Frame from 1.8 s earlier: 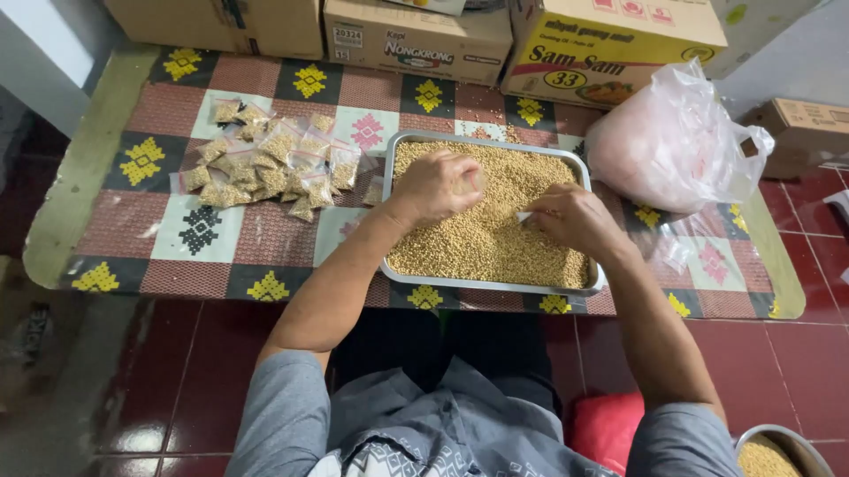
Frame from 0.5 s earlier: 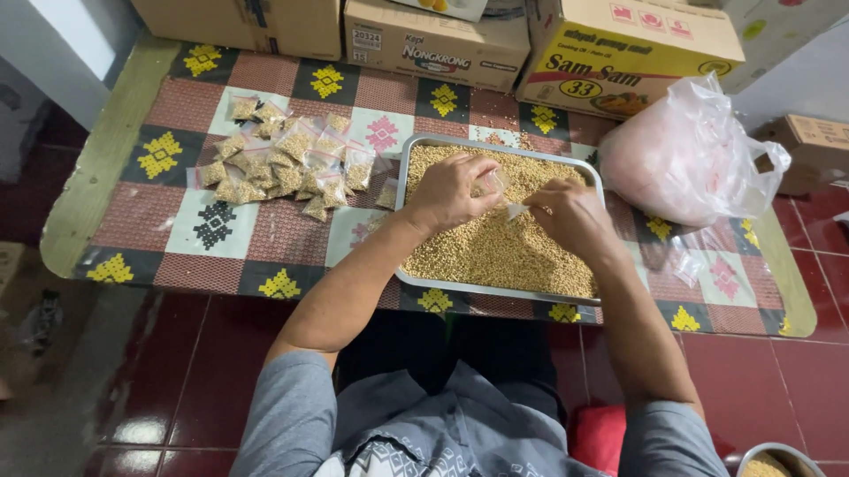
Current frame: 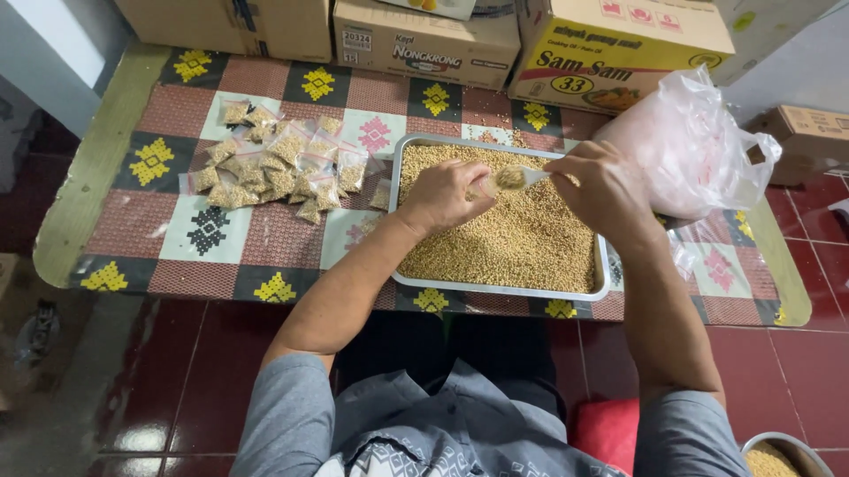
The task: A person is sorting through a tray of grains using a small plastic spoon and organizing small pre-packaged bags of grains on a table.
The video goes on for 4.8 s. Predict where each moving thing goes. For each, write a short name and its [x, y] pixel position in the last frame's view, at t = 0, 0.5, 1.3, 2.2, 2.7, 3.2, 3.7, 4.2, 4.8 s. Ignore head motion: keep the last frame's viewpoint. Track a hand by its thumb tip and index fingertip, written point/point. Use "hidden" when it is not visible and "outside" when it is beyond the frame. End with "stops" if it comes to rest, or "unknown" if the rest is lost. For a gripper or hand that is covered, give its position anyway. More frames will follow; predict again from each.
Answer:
white plastic spoon: [537, 176] [523, 215] [523, 221] [532, 218] stops
small clear zip bag: [480, 187] [482, 181] [494, 228] [500, 182] [493, 198] [490, 196] [490, 202] [423, 154] hidden
left hand: [500, 202]/[489, 185] [496, 196]/[492, 176] [484, 191]/[492, 195] [491, 193]/[492, 192] [500, 192]/[503, 195] [492, 182]/[492, 188] [499, 191]/[498, 194] [430, 154]/[433, 161] [369, 156]/[337, 123]
right hand: [553, 179]/[547, 174] [520, 198]/[518, 191] [515, 228]/[509, 213] [512, 173]/[512, 170] [497, 183]/[495, 187] [502, 182]/[500, 187] [503, 184]/[497, 190] [608, 153]/[595, 153] [703, 172]/[694, 183]

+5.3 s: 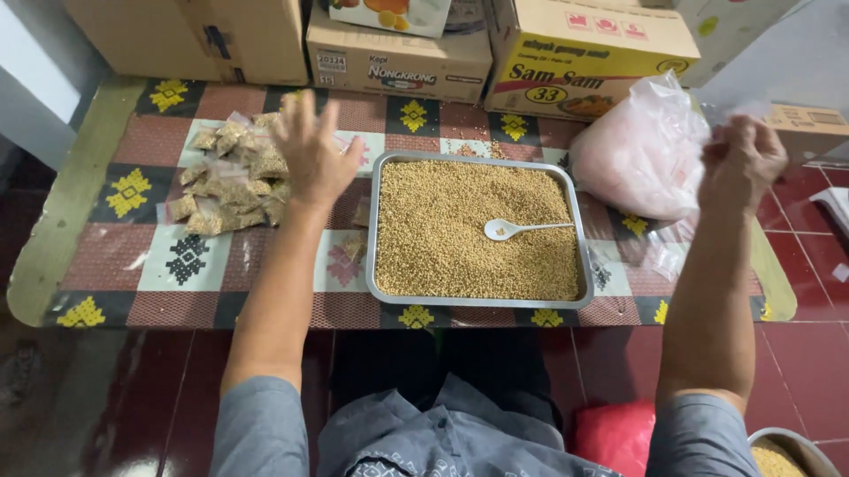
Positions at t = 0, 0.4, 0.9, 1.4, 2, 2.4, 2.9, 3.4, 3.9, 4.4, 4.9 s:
white plastic spoon: [520, 228] [520, 228] [520, 228] [520, 228] [520, 228] [520, 228] [520, 228] [520, 228] [520, 228] [515, 221] [503, 229]
small clear zip bag: [740, 114] [510, 149] [452, 176] [467, 172] [455, 205] [458, 183] [454, 189] [461, 188] [453, 183] [447, 187] [450, 195]
left hand: [362, 135]/[335, 102] [475, 163]/[479, 165] [445, 172]/[450, 179] [467, 181]/[470, 171] [461, 188]/[462, 212] [464, 192]/[458, 191] [450, 175]/[448, 202] [480, 207]/[466, 173] [463, 194]/[459, 178] [461, 202]/[458, 180] [461, 213]/[460, 188]
right hand: [737, 116]/[733, 123] [509, 158]/[507, 169] [458, 182]/[457, 165] [480, 167]/[477, 166] [458, 195]/[450, 183] [463, 188]/[459, 183] [472, 193]/[462, 187] [467, 192]/[463, 197] [514, 191]/[511, 185] [530, 226]/[540, 224] [514, 229]/[513, 226]

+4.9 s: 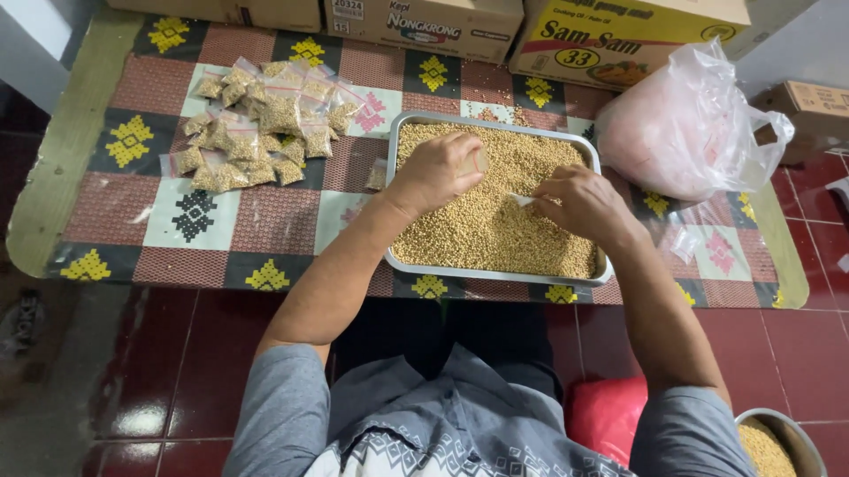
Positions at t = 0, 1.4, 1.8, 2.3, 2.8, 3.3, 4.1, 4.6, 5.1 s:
small clear zip bag: [471, 162] [485, 158] [487, 162] [499, 155] [494, 145] [493, 157] [492, 165] [491, 170] [408, 127]
left hand: [482, 181]/[483, 155] [499, 178]/[495, 163] [505, 183]/[497, 165] [507, 184]/[502, 148] [485, 150]/[489, 152] [485, 154]/[493, 168] [488, 163]/[495, 165] [490, 171]/[496, 172] [433, 128]/[440, 139]
right hand: [536, 202]/[535, 198] [525, 173]/[522, 165] [506, 167]/[500, 166] [514, 155]/[510, 164] [516, 154]/[504, 144] [508, 141]/[502, 149] [485, 157]/[481, 159] [493, 161]/[492, 163] [494, 154]/[487, 146]

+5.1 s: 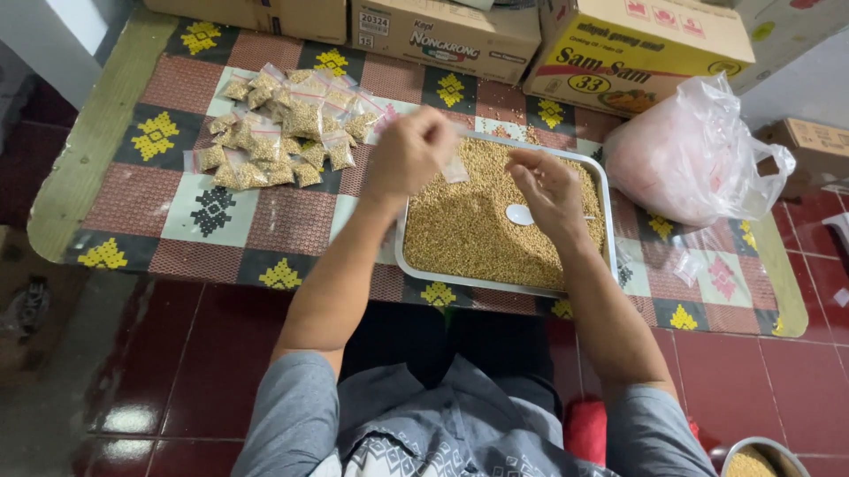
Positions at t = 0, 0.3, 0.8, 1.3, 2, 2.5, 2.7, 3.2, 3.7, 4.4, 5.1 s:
white plastic spoon: [528, 215] [528, 215] [528, 215] [528, 215] [528, 215] [528, 215] [528, 215] [536, 211] [592, 199] [573, 178] [541, 202]
small clear zip bag: [454, 170] [454, 170] [466, 161] [524, 170] [544, 177] [566, 189] [582, 186] [559, 181] [547, 184] [533, 184] [544, 153]
left hand: [457, 137]/[462, 148] [408, 142]/[432, 133] [449, 159]/[455, 166] [504, 171]/[501, 177] [519, 182]/[516, 161] [540, 196]/[526, 179] [535, 194]/[532, 179] [529, 194]/[525, 178] [523, 203]/[522, 184] [517, 200]/[515, 187] [532, 171]/[535, 153]
right hand: [513, 166]/[507, 158] [509, 169]/[502, 159] [512, 169]/[504, 158] [512, 169]/[507, 168] [522, 178]/[510, 173] [534, 187]/[529, 191] [544, 186]/[538, 179] [549, 215]/[548, 211] [609, 200]/[607, 203] [591, 181]/[588, 174] [565, 196]/[564, 203]

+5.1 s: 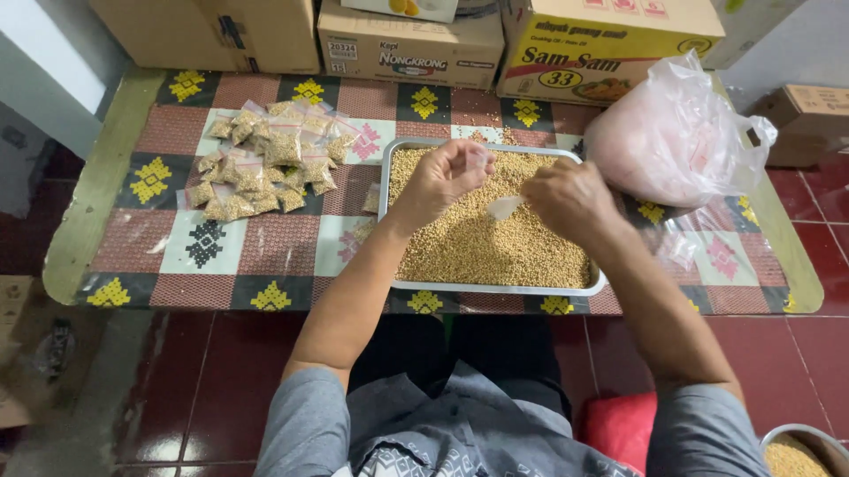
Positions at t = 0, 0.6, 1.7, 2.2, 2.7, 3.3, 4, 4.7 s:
white plastic spoon: [516, 203] [515, 203] [515, 203] [515, 203] [515, 203] [515, 203] [513, 204] [520, 185]
small clear zip bag: [475, 159] [485, 173] [312, 124] hidden hidden hidden hidden hidden
small clear zip bag: hidden hidden hidden hidden [677, 136] [475, 181] [461, 174] [465, 184]
left hand: [491, 175]/[493, 157] [486, 168]/[489, 167] [324, 117]/[331, 120] [368, 124]/[368, 129] [430, 143]/[435, 142] [492, 198]/[478, 165] [475, 186]/[464, 164] [478, 199]/[470, 182]
right hand: [537, 194]/[537, 201] [495, 171]/[493, 169] [695, 127]/[684, 121] [701, 165]/[689, 171] [677, 119]/[676, 120] [481, 171]/[480, 174] [527, 206]/[519, 201] [529, 188]/[527, 182]

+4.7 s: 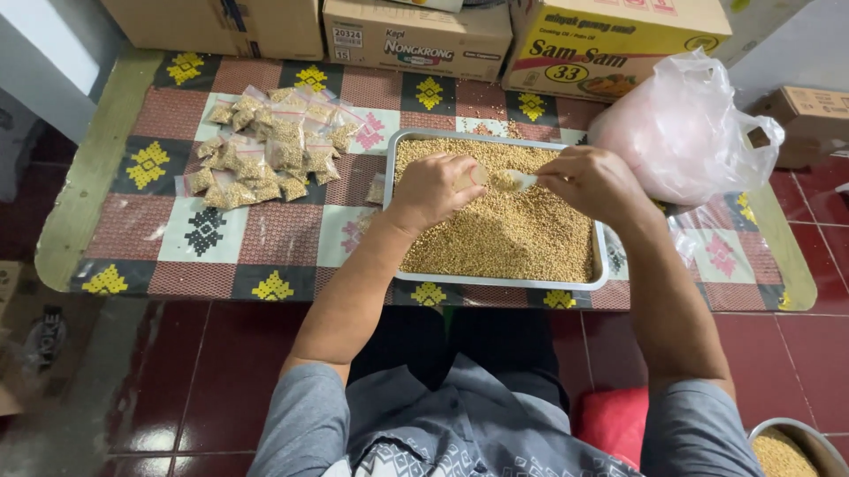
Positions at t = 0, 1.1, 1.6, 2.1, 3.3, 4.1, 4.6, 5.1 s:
white plastic spoon: [529, 180] [511, 210] stops
small clear zip bag: [472, 178] [474, 164] [485, 164] [482, 178] [481, 182] [478, 183] [295, 118] hidden
left hand: [486, 193]/[477, 176] [486, 182]/[484, 158] [484, 169]/[483, 163] [482, 172]/[484, 174] [486, 181]/[485, 180] [481, 174]/[487, 177] [326, 126]/[305, 108] [378, 132]/[373, 123]
right hand: [538, 184]/[536, 177] [518, 202]/[521, 200] [492, 165]/[492, 167] [488, 174]/[487, 174] [482, 181]/[482, 179] [491, 175]/[489, 175] [737, 146]/[719, 144] [705, 165]/[692, 168]

